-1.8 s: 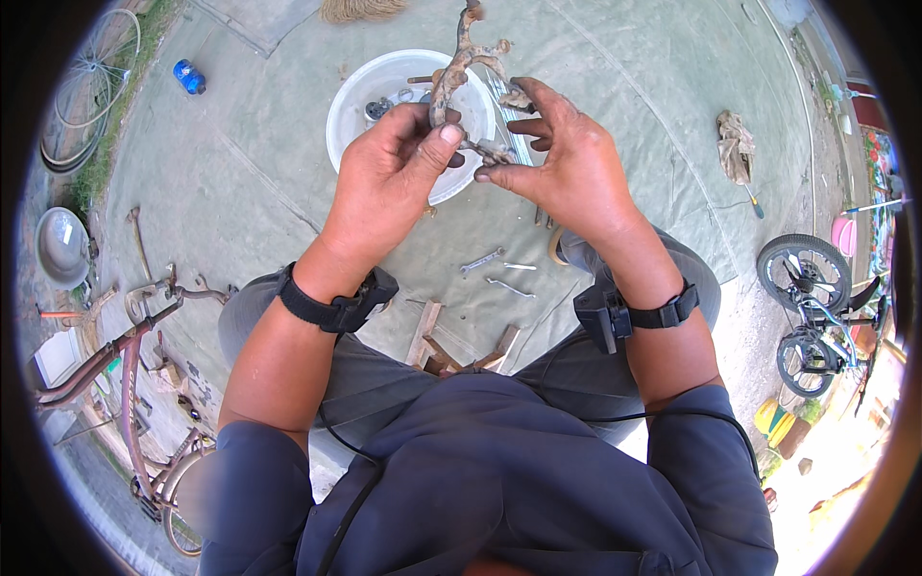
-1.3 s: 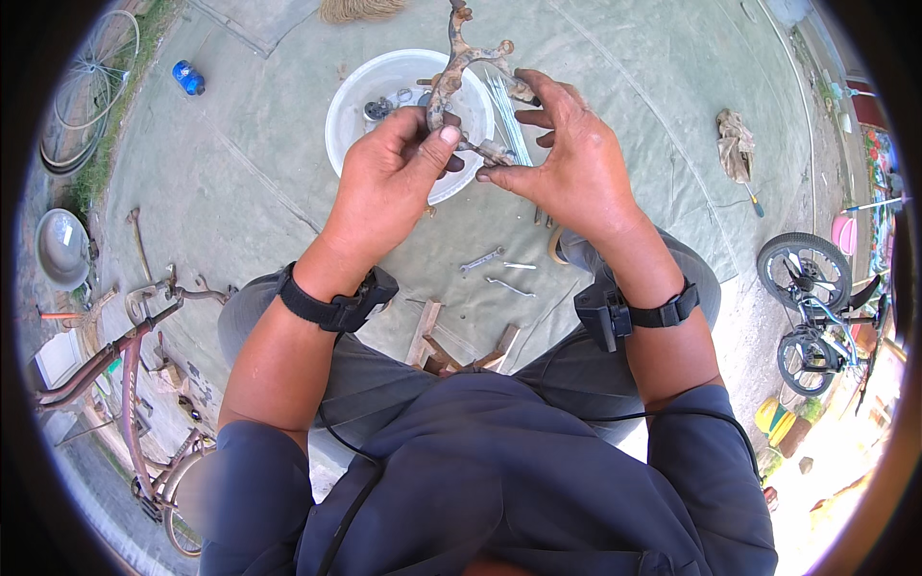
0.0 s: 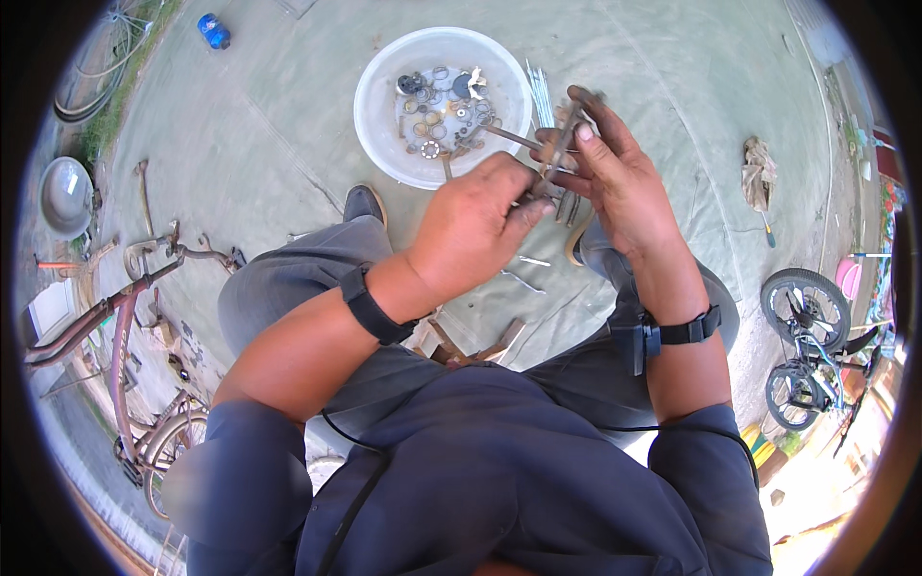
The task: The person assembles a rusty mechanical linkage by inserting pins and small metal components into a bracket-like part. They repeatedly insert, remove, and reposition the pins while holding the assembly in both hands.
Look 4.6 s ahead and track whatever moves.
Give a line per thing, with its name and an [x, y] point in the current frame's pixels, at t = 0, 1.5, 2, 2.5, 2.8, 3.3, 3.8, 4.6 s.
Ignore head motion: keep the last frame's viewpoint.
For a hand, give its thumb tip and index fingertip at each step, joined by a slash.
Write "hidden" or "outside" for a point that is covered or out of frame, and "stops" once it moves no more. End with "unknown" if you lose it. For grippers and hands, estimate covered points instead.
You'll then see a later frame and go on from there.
rusty brake caliper: [556, 156] [665, 140] [664, 114] [652, 104] [624, 100] [560, 124] [569, 105] [570, 105]
small metal bolt: hidden hidden hidden [445, 124] [441, 75] [464, 85] [502, 104] [516, 119]
small metal nut: hidden hidden hidden hidden hidden [473, 82] [512, 102] [527, 119]
left hand: [545, 212]/[531, 192] [439, 145]/[447, 139] [445, 146]/[452, 144] [440, 128]/[439, 122] [439, 79]/[435, 74] [462, 100]/[453, 79] [496, 120]/[490, 99] [515, 130]/[504, 123]
right hand: [584, 123]/[569, 102] [680, 119]/[663, 119] [674, 88]/[664, 107] [660, 89]/[648, 90] [647, 87]/[621, 66] [574, 104]/[558, 94] [552, 116]/[542, 97] [534, 133]/[528, 111]

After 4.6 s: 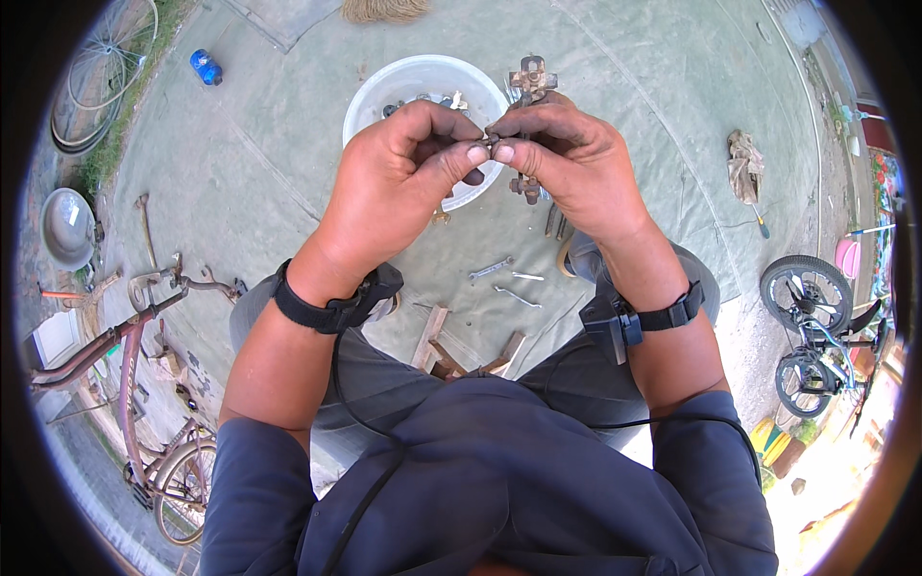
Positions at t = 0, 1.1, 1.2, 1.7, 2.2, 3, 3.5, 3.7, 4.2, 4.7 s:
rusty brake caliper: [532, 122] [508, 133] [508, 133] [524, 132] [508, 139] [533, 121] stops
small metal bolt: [483, 141] [461, 110] [460, 109] [481, 132] [486, 136] [432, 96] [420, 92] [417, 91] [416, 78] [420, 90]
small metal nut: [493, 140] [476, 181] [476, 181] [500, 125] [524, 103] hidden hidden hidden hidden hidden
left hand: [481, 151]/[472, 145] [458, 120]/[455, 115] [458, 120]/[455, 114] [476, 146]/[474, 132] [478, 150]/[477, 132] [432, 105]/[430, 95] [416, 101]/[419, 88] [411, 98]/[419, 87] [400, 86]/[415, 85] [405, 96]/[418, 83]
right hand: [501, 152]/[494, 132] [489, 183]/[477, 166] [489, 183]/[477, 166] [505, 130]/[496, 118] [528, 106]/[514, 94] [566, 80]/[548, 77] [572, 79]/[548, 74] [575, 82]/[547, 73] [574, 79]/[554, 78] [575, 78]/[555, 77]

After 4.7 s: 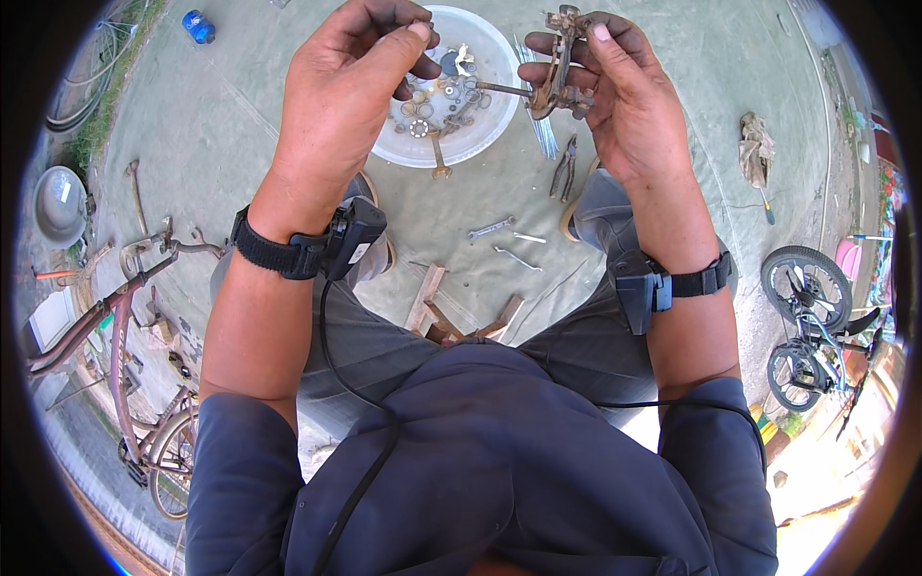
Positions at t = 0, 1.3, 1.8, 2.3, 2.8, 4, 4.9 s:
rusty brake caliper: [556, 69] [556, 69] [555, 69] [554, 69] [547, 67] [580, 83] [529, 70]
small metal bolt: [428, 24] [426, 35] [430, 34] [438, 34] [476, 61] [470, 56] [517, 94]
left hand: [410, 30]/[425, 18] [418, 43]/[425, 21] [424, 45]/[432, 25] [437, 46]/[438, 23] [472, 75]/[474, 54] [469, 68]/[467, 54] [514, 101]/[511, 78]
right hand: [602, 25]/[579, 23] [602, 29]/[569, 23] [595, 31]/[568, 23] [589, 34]/[568, 24] [589, 34]/[568, 25] [610, 31]/[579, 25] [548, 49]/[540, 41]

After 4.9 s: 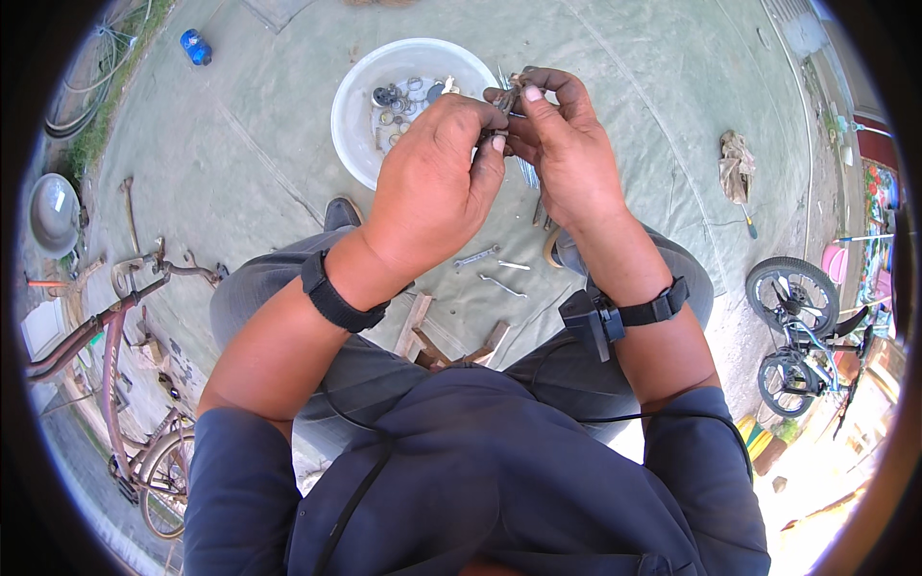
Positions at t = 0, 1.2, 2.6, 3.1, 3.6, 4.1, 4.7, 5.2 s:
rusty brake caliper: [510, 109] [479, 139] [495, 211] [502, 228] [502, 229] [500, 233] [510, 221] [514, 214]
small metal bolt: [498, 134] [439, 51] [442, 106] [468, 162] [475, 177] [469, 186] [472, 176] [475, 167]
small metal nut: hidden [521, 79] [535, 90] [540, 103] [540, 104] [533, 108] [544, 99] [550, 97]
left hand: [495, 140]/[492, 119] [443, 60]/[438, 52] [434, 106]/[449, 95] [460, 167]/[469, 148] [459, 182]/[479, 171] [451, 184]/[476, 177] [450, 181]/[481, 165] [463, 181]/[486, 158]
right hand: [527, 88]/[521, 79] [526, 80]/[514, 73] [545, 83]/[515, 90] [552, 92]/[525, 99] [547, 96]/[521, 103] [541, 99]/[515, 105] [559, 86]/[526, 102] [565, 84]/[532, 101]

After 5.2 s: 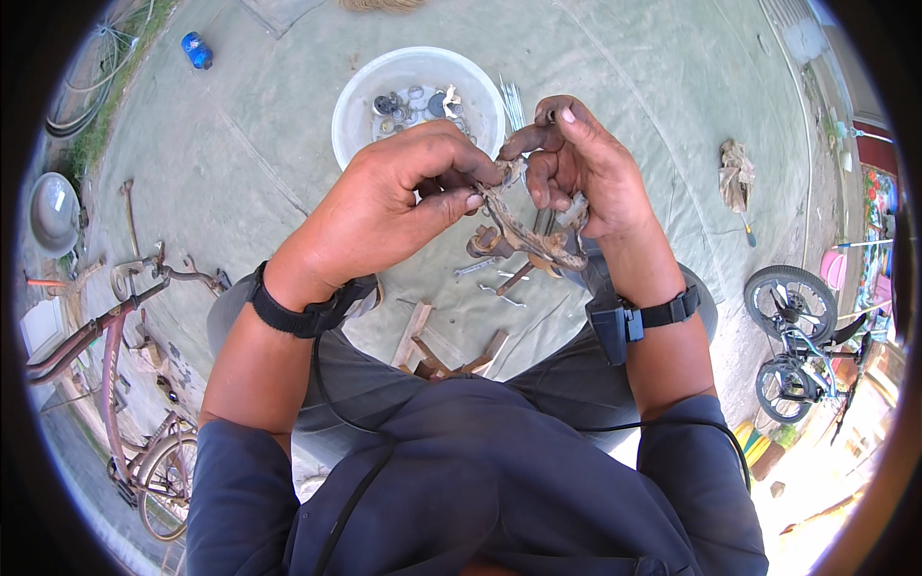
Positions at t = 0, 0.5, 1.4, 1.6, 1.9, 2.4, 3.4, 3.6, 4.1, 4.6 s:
rusty brake caliper: [516, 233] [516, 231] [509, 234] [509, 234] [508, 233] [508, 231] [515, 200] [513, 199] [511, 198] [502, 203]
small metal bolt: [477, 187] [473, 185] [467, 174] [465, 172] [469, 171] [482, 172] hidden hidden hidden hidden
small metal nut: [553, 115] [555, 116] [565, 115] [568, 115] [570, 115] [574, 115] [552, 112] [548, 113] [546, 115] [557, 109]
left hand: [465, 201]/[488, 179] [465, 198]/[490, 178] [466, 189]/[498, 166] [467, 188]/[499, 164] [471, 187]/[495, 161] [474, 181]/[493, 160] [479, 155]/[503, 142] [480, 155]/[506, 141] [480, 156]/[507, 142] [490, 168]/[511, 154]
right hand: [568, 103]/[535, 118] [572, 104]/[535, 118] [587, 102]/[545, 114] [591, 102]/[548, 112] unknown

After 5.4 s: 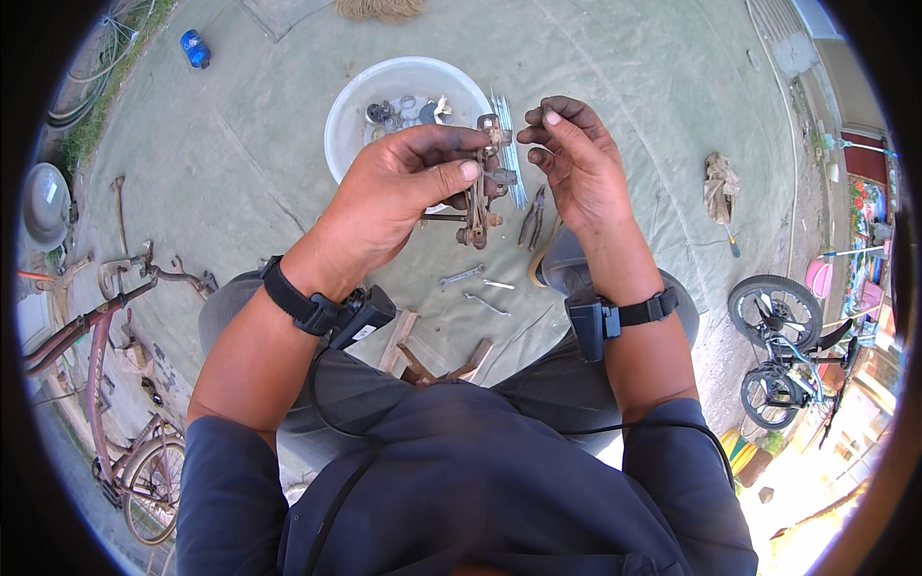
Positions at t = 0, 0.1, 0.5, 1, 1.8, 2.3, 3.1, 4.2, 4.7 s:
rusty brake caliper: [478, 187] [476, 182] [465, 164] [446, 146] [459, 117] [488, 133] [468, 139] [462, 129] [470, 119]
second rusty brake caliper: hidden hidden hidden hidden [617, 312] [604, 304] [644, 277] [604, 153] [597, 155]
left hand: [476, 165]/[489, 140] [472, 160]/[483, 135] [459, 146]/[469, 123] [432, 120]/[442, 98] [463, 84]/[467, 68] [497, 96]/[494, 80] [465, 101]/[469, 84] [450, 103]/[450, 87] [462, 95]/[460, 82]
right hand: [553, 115]/[546, 105] [548, 118]/[543, 104] [545, 122]/[539, 104] [668, 111]/[665, 95] [675, 342]/[675, 335] [584, 306]/[581, 314] [637, 287]/[630, 293] [605, 164]/[599, 167] [586, 163]/[584, 169]

